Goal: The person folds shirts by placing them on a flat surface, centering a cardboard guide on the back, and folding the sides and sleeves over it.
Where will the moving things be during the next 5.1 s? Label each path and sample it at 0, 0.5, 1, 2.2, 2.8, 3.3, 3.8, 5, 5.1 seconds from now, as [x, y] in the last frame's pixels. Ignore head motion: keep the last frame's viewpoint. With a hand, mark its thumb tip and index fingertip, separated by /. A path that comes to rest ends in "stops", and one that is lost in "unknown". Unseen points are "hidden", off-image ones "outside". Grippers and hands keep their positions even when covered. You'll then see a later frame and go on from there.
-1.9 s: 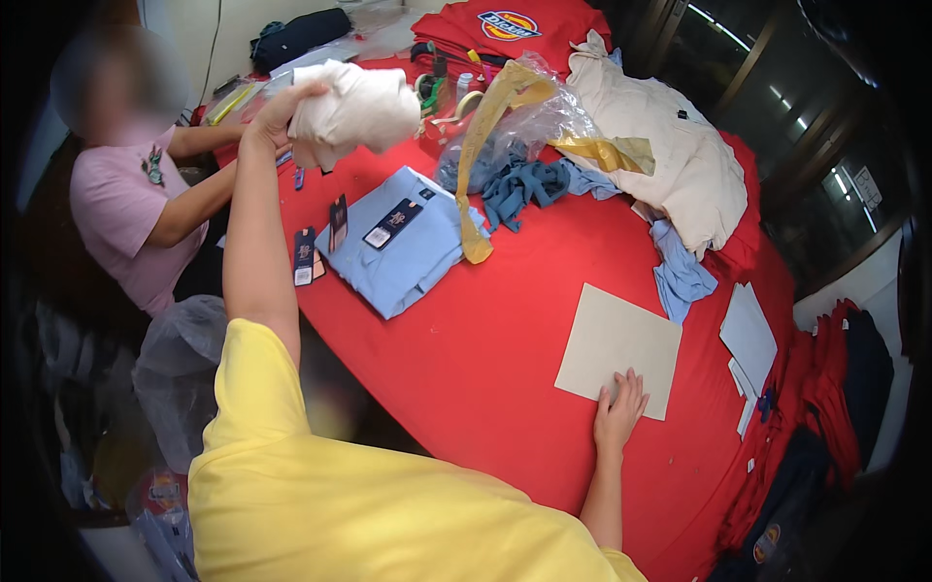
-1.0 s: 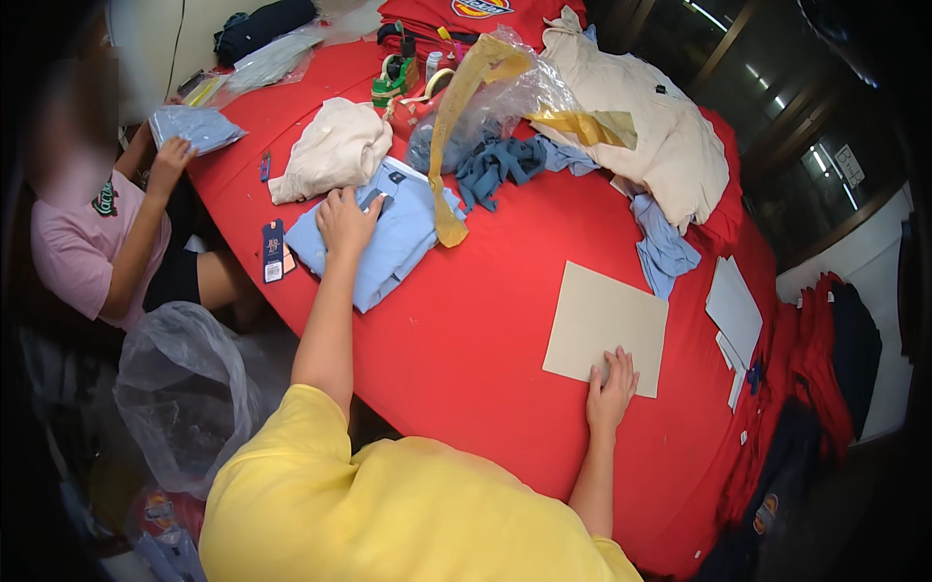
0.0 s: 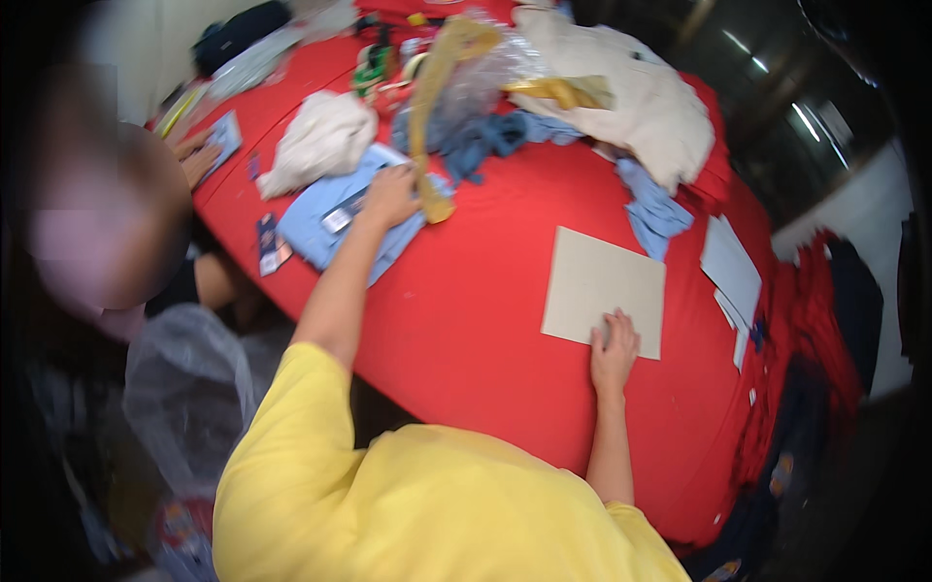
cream long-sleeved shirt: [629, 95] [630, 92] [706, 116] [640, 452] [658, 375] [654, 394] [632, 405] [625, 417] [635, 408]
cardboard folding guide: [604, 291] [604, 291] [597, 255] [538, 182] stops
left hand: [422, 197]/[416, 172] [531, 300]/[531, 282] [546, 299]/[549, 264] [616, 332]/[619, 320] [640, 234]/[641, 195] [465, 375]/[457, 376] [468, 464]/[466, 441] [504, 326]/[508, 290] [502, 329]/[505, 297]
right hand: [598, 334]/[610, 319] [650, 183]/[658, 170] [839, 232]/[840, 228] [664, 467]/[666, 460] [701, 397]/[716, 372] [684, 477]/[689, 473] [690, 505]/[701, 498] [672, 468]/[692, 459] [673, 471]/[691, 461]

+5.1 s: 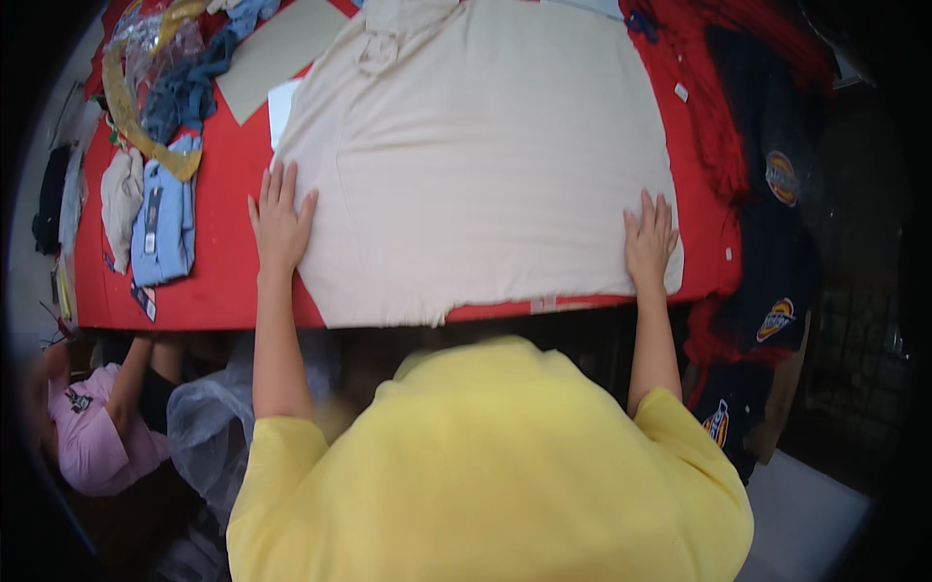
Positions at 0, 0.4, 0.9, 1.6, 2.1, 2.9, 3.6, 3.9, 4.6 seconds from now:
cream long-sleeved shirt: [481, 167] [476, 138] [455, 128] [448, 127] [469, 151] stops
left hand: [307, 194]/[291, 168] [338, 92]/[333, 73] [330, 93]/[316, 75] [342, 84]/[345, 74] [410, 134]/[409, 125] [427, 122]/[420, 112] [417, 116]/[417, 121] [418, 112]/[417, 120] [418, 127]/[411, 116]
right hand: [628, 214]/[647, 193] [581, 65]/[584, 45] [394, 46]/[376, 35] [384, 25]/[382, 15] [493, 89]/[492, 87] [441, 113]/[440, 113] [431, 119]/[435, 117] stops

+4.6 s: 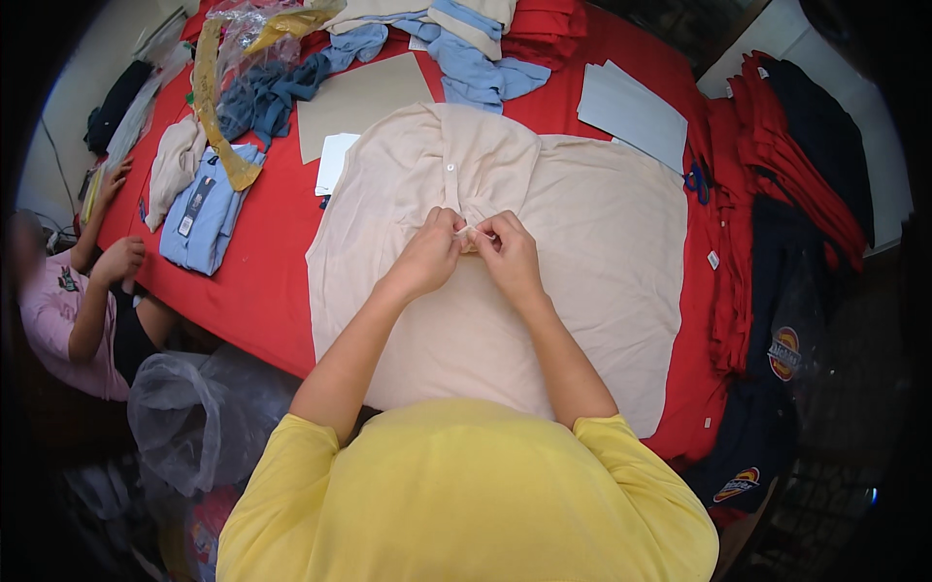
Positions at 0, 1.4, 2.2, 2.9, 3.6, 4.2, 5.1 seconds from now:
cream long-sleeved shirt: [492, 279] [496, 281] [494, 281] [495, 269] [483, 262] [445, 244] [474, 262]
cardboard folding guide: [363, 105] [363, 105] [363, 105] [363, 105] [363, 105] [361, 107] [387, 231]
left hand: [459, 240]/[456, 226] [466, 223]/[463, 224] [469, 232]/[459, 224] [366, 200]/[362, 180] [209, 217]/[217, 221] [322, 290]/[314, 291] [317, 281]/[306, 264]
right hand: [476, 235]/[479, 235] [485, 217]/[479, 223] [473, 226]/[472, 226] [607, 133]/[608, 124] [470, 161]/[473, 146] [382, 93]/[384, 57] [456, 188]/[456, 166]

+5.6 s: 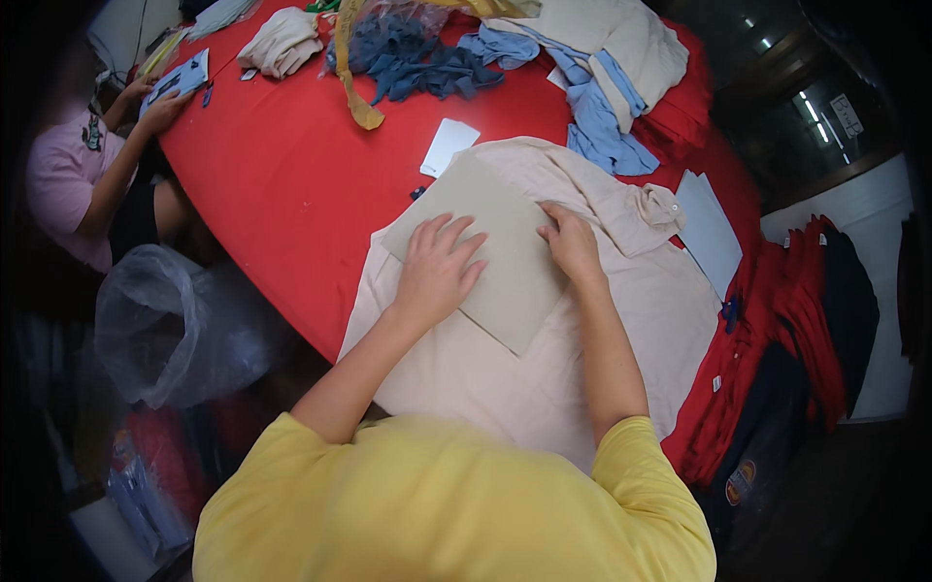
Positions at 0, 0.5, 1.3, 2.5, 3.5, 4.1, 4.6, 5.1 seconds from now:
cream long-sleeved shirt: [532, 313] [539, 307] [533, 325] [538, 353] [526, 364] [542, 366] stops
cardboard folding guide: [478, 250] [485, 247] hidden hidden [528, 344] stops
left hand: [475, 265]/[478, 233] [492, 261]/[481, 212] [440, 227]/[449, 183] [439, 237]/[462, 217] [447, 237]/[454, 232] [461, 252]/[465, 212] [461, 246]/[466, 213] [450, 236]/[456, 212]
right hand: [541, 231]/[544, 206] [585, 210]/[591, 191] [469, 259]/[461, 232] [660, 364]/[678, 353] [425, 463]/[403, 457] outside unknown

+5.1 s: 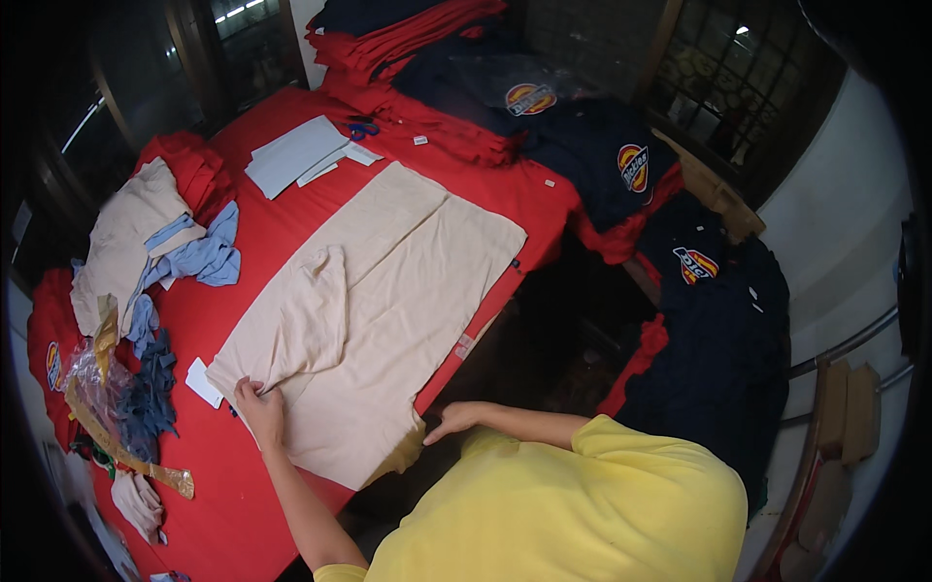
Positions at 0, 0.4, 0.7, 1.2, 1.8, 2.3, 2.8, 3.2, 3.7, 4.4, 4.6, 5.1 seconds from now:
cream long-sleeved shirt: [371, 320] [347, 320] [317, 300] [335, 287] [327, 298] [306, 309] [297, 312] [289, 304] [305, 305] stops
left hand: [271, 390]/[253, 384] [245, 381]/[256, 379] [246, 380]/[252, 381] [253, 383]/[245, 381] [239, 385]/[230, 379] [245, 381]/[233, 373] [238, 372]/[226, 368] [223, 411]/[215, 405] [403, 501]/[405, 546] [434, 486]/[392, 507] [241, 394]/[221, 393] [276, 365]/[275, 363]
right hand: [431, 444]/[446, 429] [317, 376]/[320, 387] [310, 258]/[302, 249] [438, 181]/[438, 178] [391, 225]/[383, 200] [194, 295]/[178, 291] [192, 296]/[185, 296] [289, 319]/[266, 324] [285, 361]/[278, 368] [294, 362]/[290, 362] [292, 370]/[288, 365] [274, 355]/[273, 350]

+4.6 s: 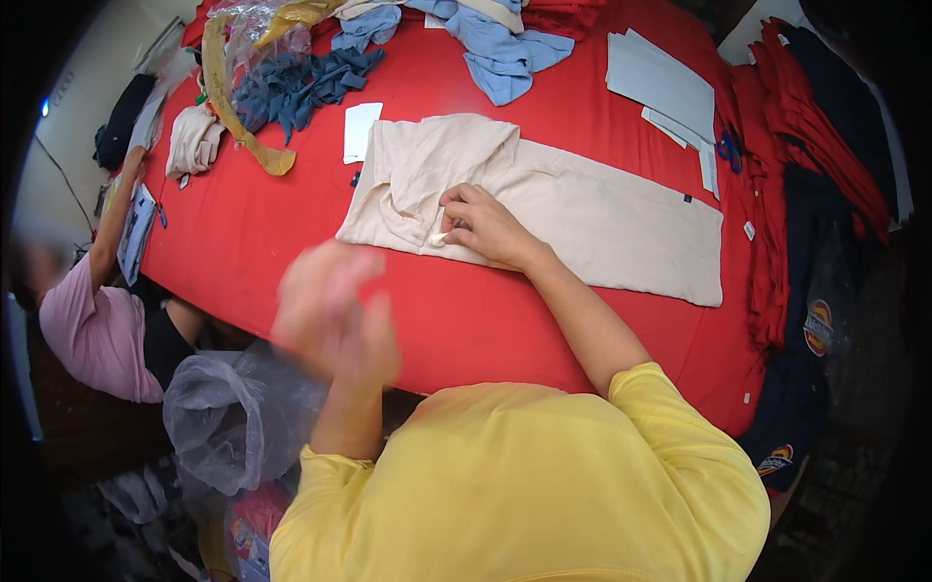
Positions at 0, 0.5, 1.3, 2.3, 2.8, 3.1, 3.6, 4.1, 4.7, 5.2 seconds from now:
cardboard folding guide: hidden hidden hidden hidden hidden hidden hidden hidden [350, 200] [232, 239]
left hand: [372, 304]/[348, 279] [443, 215]/[445, 211] [440, 219]/[444, 219] [425, 185]/[421, 184] [403, 184]/[398, 175] [362, 214]/[351, 204] [376, 202]/[364, 192] [404, 185]/[396, 173] [367, 182]/[354, 189] [166, 260]/[167, 264]
right hand: [450, 235]/[452, 227] [454, 212]/[459, 203] [485, 194]/[481, 192] [466, 223]/[443, 218] [454, 235]/[437, 226] [485, 214]/[466, 206] [487, 195]/[456, 175] [490, 142]/[481, 128] [452, 198]/[460, 160] [480, 179]/[495, 149]

